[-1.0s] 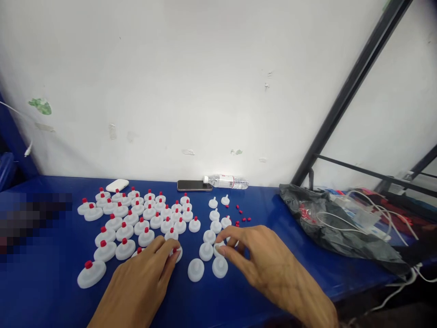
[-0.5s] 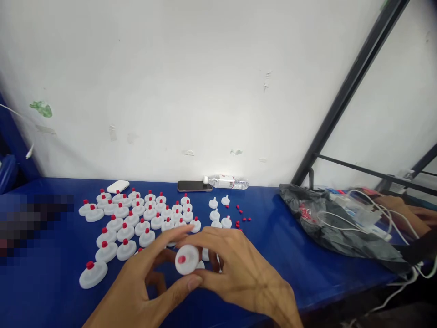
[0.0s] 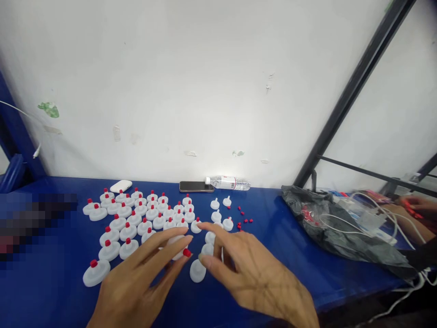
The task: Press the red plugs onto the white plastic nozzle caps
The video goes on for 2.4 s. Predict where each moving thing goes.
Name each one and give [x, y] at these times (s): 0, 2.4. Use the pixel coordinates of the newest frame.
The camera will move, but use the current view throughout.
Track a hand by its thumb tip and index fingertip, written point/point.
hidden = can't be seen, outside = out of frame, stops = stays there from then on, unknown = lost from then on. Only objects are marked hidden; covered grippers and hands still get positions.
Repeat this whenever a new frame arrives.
right hand: [204, 266]/[197, 243] [209, 228]/[193, 229]

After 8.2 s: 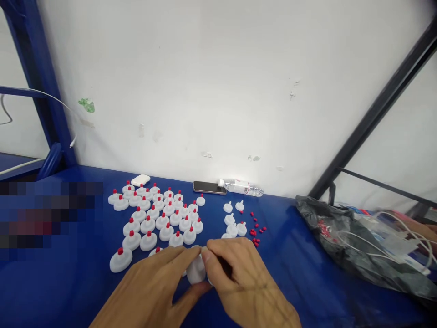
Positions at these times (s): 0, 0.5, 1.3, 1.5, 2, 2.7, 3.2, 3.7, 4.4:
white nozzle cap: [197, 269] [191, 267] [182, 265] stops
white nozzle cap: hidden hidden [208, 246] [214, 232] [215, 236] stops
white nozzle cap: hidden [190, 236] [190, 236] [190, 236] [188, 237] [191, 242] [193, 253] [179, 248] [178, 242]
small red plug: hidden [191, 228] [191, 228] [191, 228] [196, 234] [206, 244] hidden hidden hidden
right hand: [207, 252]/[211, 277] [299, 211]/[306, 239] [214, 234]/[210, 241] [219, 225]/[213, 231] [200, 246]/[196, 229] [194, 259]/[186, 243] [203, 243]/[223, 268] [272, 210]/[283, 237] [196, 236]/[187, 229]

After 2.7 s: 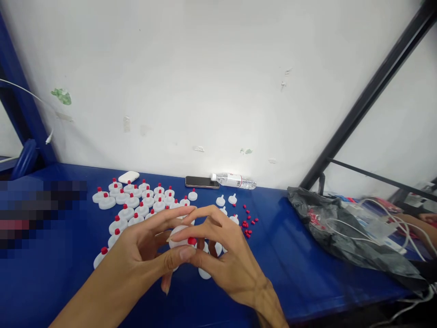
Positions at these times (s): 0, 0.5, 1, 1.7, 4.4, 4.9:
white nozzle cap: [180, 239] [183, 250] [170, 245] [171, 239] hidden [163, 239]
left hand: [191, 240]/[189, 205] [198, 253]/[193, 248] [183, 246]/[179, 250] [164, 232]/[172, 238] [189, 262]/[182, 270] unknown
right hand: [178, 257]/[170, 240] [190, 240]/[211, 263] [262, 203]/[272, 229] [184, 232]/[176, 226] [188, 247]/[208, 280] unknown

